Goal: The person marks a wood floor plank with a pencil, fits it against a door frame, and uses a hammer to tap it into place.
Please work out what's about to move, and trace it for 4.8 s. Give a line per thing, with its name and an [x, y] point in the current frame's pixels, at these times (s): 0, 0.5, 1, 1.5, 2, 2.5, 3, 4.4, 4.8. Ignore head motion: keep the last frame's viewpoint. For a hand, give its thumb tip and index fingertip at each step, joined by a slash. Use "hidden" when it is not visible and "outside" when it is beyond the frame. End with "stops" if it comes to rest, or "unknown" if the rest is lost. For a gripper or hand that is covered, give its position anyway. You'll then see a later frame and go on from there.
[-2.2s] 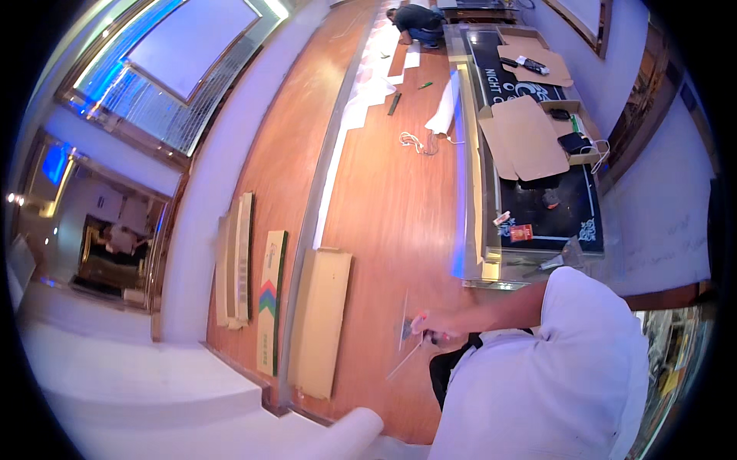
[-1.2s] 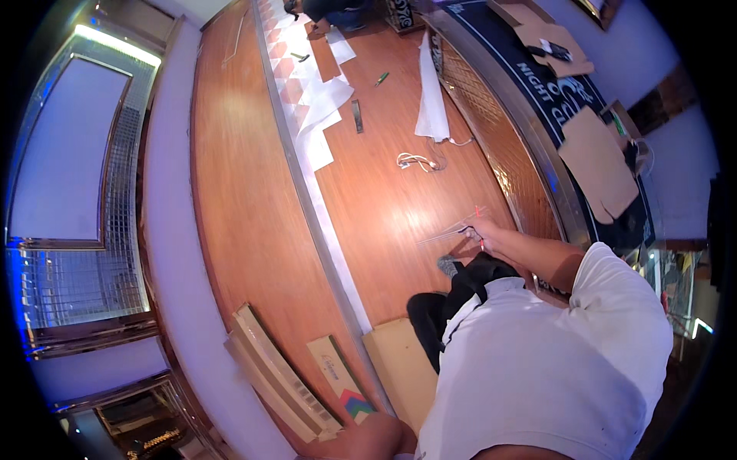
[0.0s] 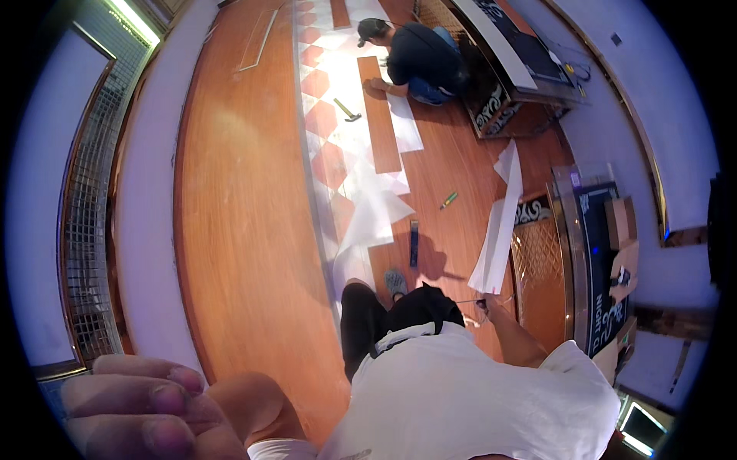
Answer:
L-shaped notched wood plank: [461, 302] [425, 196] hidden hidden hidden [347, 25] outside outside outside
left hand: [201, 459]/[162, 432] [126, 30]/[119, 19] outside outside outside outside outside outside outside
right hand: [483, 295]/[481, 299] [441, 203]/[448, 200] [401, 202]/[410, 206] [376, 127]/[375, 133] [350, 86]/[355, 90] [347, 26]/[354, 27] outside outside outside

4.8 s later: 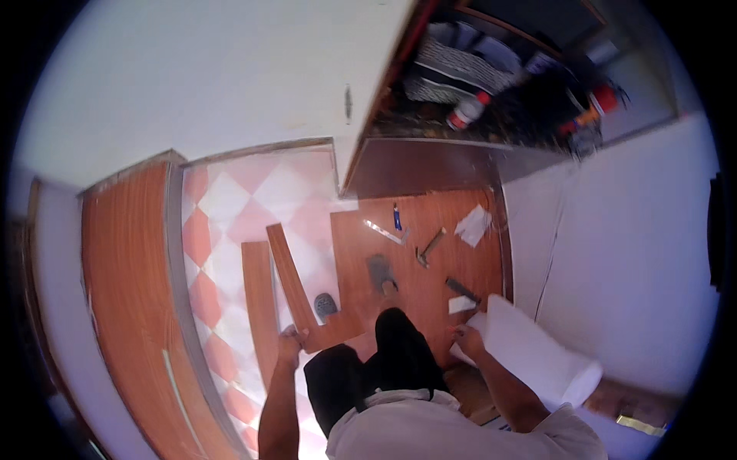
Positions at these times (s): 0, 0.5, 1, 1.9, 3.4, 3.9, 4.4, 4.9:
L-shaped notched wood plank: [303, 313] [327, 234] [329, 209] [334, 199] stops
metal try square: [394, 326] [385, 232] stops
red pencil: [410, 310] [413, 228] [391, 236] stops
left hand: [306, 331]/[306, 328] [330, 253]/[325, 257] [329, 220]/[328, 218] [332, 206]/[326, 205] [333, 204]/[327, 194] [332, 204]/[328, 194] [331, 203]/[326, 195] [341, 218]/[328, 206]
right hand: [450, 335]/[451, 332] [413, 230]/[414, 229] [358, 218]/[360, 220] [359, 206]/[364, 207] [361, 205]/[366, 208] [361, 205]/[365, 207] [360, 206]/[365, 207] [359, 208]/[360, 200]

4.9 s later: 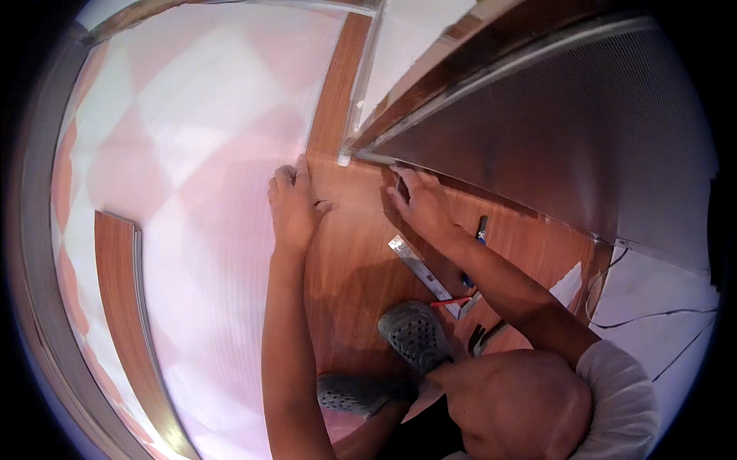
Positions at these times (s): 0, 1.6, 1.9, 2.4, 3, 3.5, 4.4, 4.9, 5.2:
left hand: [329, 205]/[302, 160] [335, 202]/[312, 152] [334, 195]/[312, 149] [328, 190]/[305, 144] [318, 188]/[303, 147] [322, 193]/[305, 181] [323, 190]/[304, 180] [318, 190]/[302, 180] [317, 187]/[302, 179]
right hand: [388, 195]/[397, 173] [378, 207]/[383, 178] [378, 201]/[384, 177] [408, 191]/[402, 175] [407, 210]/[399, 186] [409, 199]/[402, 191] [417, 196]/[411, 191] [415, 193]/[409, 190] [417, 189]/[411, 185]

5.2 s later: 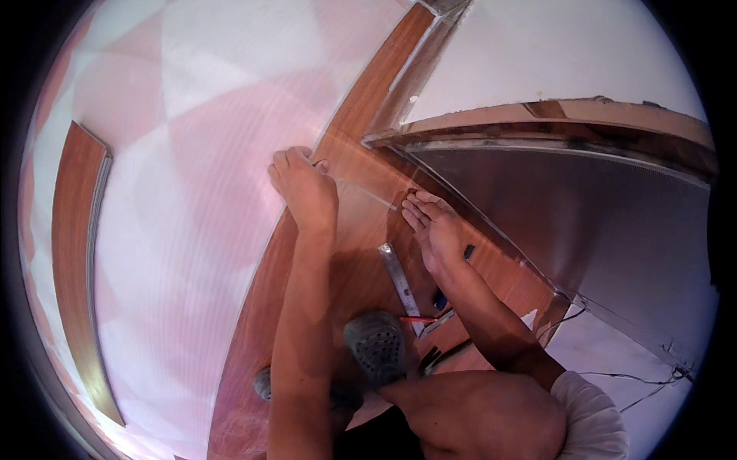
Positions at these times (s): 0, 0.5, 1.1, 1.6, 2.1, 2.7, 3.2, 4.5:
left hand: [320, 166]/[308, 152] [315, 161]/[305, 149] [312, 152]/[304, 152] [315, 158]/[303, 148] [322, 164]/[304, 148] [331, 168]/[306, 150] stops
right hand: [421, 200]/[414, 194] [418, 194]/[409, 192] [418, 191]/[408, 190] [415, 194]/[407, 193] [416, 196]/[408, 192] [417, 197]/[408, 194] [418, 198]/[407, 194] [395, 222]/[396, 190]

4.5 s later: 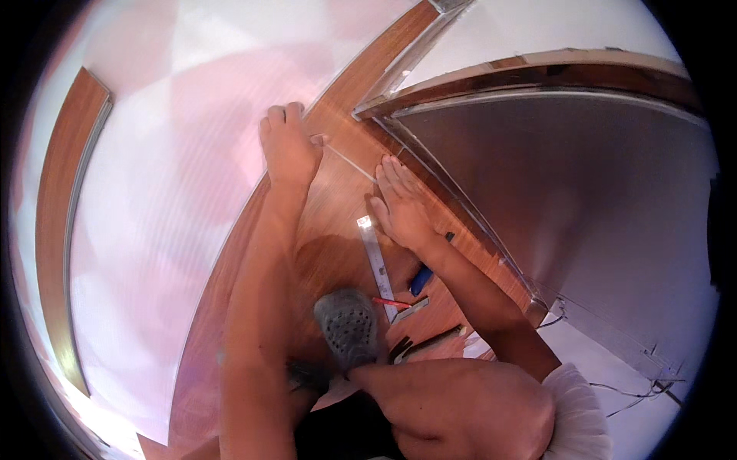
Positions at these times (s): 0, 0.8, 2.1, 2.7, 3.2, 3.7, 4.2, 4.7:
L-shaped notched wood plank: [339, 101] [343, 97] [337, 96] [337, 95] [321, 111] [311, 114] [303, 116] [297, 117]
left hand: [320, 135]/[303, 107] [322, 138]/[314, 101] [304, 108]/[291, 106] [299, 108]/[288, 107] [281, 126]/[274, 125] [272, 132]/[265, 130] [258, 138]/[253, 136] [266, 140]/[254, 137]
right hand: [377, 198]/[381, 166] [378, 166]/[377, 140] [402, 161]/[398, 161] [394, 164]/[390, 159] [374, 179]/[368, 179] [348, 162]/[364, 139] [342, 162]/[346, 140] [355, 152]/[367, 133]

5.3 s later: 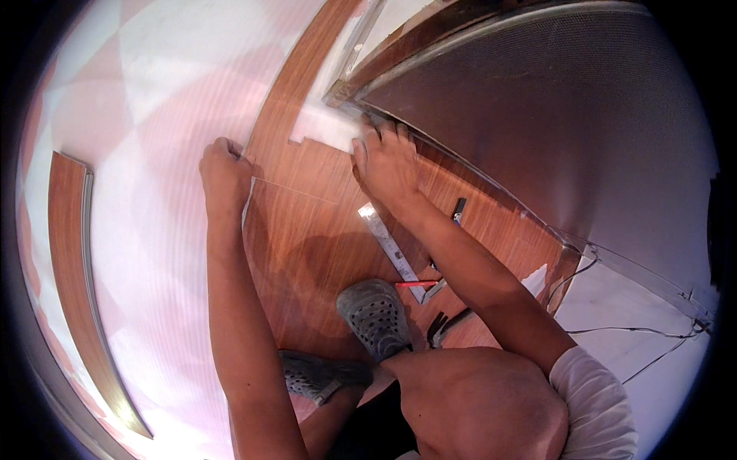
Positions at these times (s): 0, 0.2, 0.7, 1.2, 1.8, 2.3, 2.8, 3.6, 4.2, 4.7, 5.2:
L-shaped notched wood plank: [273, 124] [273, 124] [272, 125] [273, 123] [273, 123] [274, 121] [277, 119] [302, 99] [304, 99] [302, 97] [296, 103]
left hand: [242, 158]/[233, 155] [241, 158]/[232, 154] [242, 159]/[233, 154] [242, 157]/[232, 153] [244, 156]/[233, 154] [245, 156]/[234, 153] [245, 153]/[238, 153] [275, 128]/[267, 129] [290, 147]/[270, 122] [282, 144]/[264, 123] [270, 142]/[258, 136]
right hand: [357, 144]/[367, 120] [358, 144]/[372, 119] [356, 145]/[371, 118] [354, 146]/[368, 120] [357, 144]/[374, 117] [352, 142]/[366, 116] [346, 165]/[360, 136] [351, 177]/[356, 148] [353, 178]/[359, 150] [378, 169]/[384, 147] [368, 163]/[363, 157]

